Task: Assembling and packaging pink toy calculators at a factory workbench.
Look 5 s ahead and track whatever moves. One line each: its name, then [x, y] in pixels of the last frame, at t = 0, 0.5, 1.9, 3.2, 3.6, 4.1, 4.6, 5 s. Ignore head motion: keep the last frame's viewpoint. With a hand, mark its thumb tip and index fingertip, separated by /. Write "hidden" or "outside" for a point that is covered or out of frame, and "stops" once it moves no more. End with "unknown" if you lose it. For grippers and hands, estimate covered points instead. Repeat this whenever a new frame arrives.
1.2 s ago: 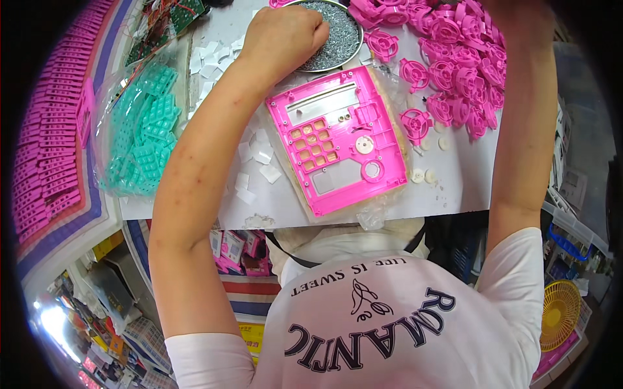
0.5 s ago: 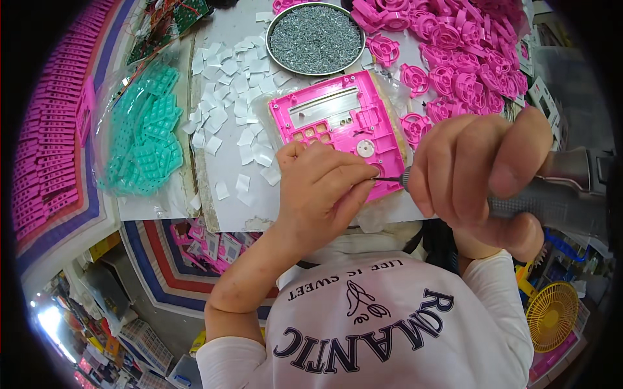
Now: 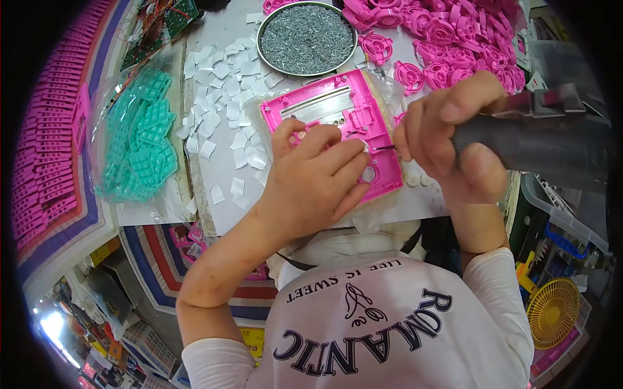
gray electric screwdriver: [526, 144] [459, 181] hidden hidden hidden hidden hidden hidden
teal rubber keypad: hidden hidden [312, 166] hidden [297, 164] stops
brown circuit board with wires: hidden hidden hidden [155, 12] [90, 24] hidden hidden [172, 92]
left hand: [357, 184]/[364, 157] [352, 185]/[359, 159] [254, 202]/[244, 168] [190, 25]/[178, 26] [85, 44]/[93, 40] unknown
right hand: [478, 158]/[448, 97] [362, 180]/[374, 146] [317, 166]/[311, 146] [326, 226]/[303, 151] [321, 220]/[294, 147] [239, 117]/[238, 109] [189, 67]/[180, 48] [192, 55]/[207, 78]

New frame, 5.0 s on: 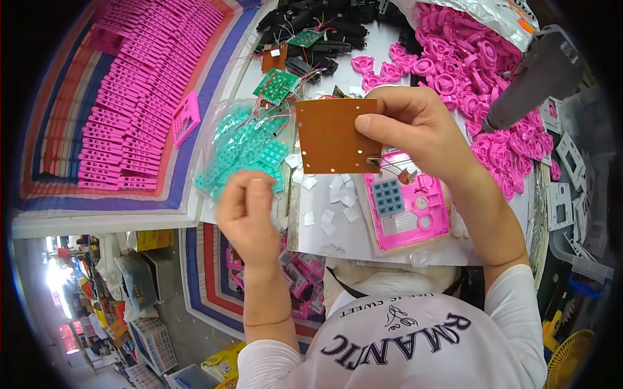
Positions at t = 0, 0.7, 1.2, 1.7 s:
brown circuit board with wires: [339, 136] [390, 218] [354, 200] [320, 187]
left hand: [277, 178]/[279, 168] [361, 244]/[354, 166] [347, 217]/[356, 196] [310, 198]/[321, 184]
right hand: [357, 123]/[356, 135] [404, 242]/[374, 220] [378, 202]/[347, 172] [400, 192]/[390, 169]

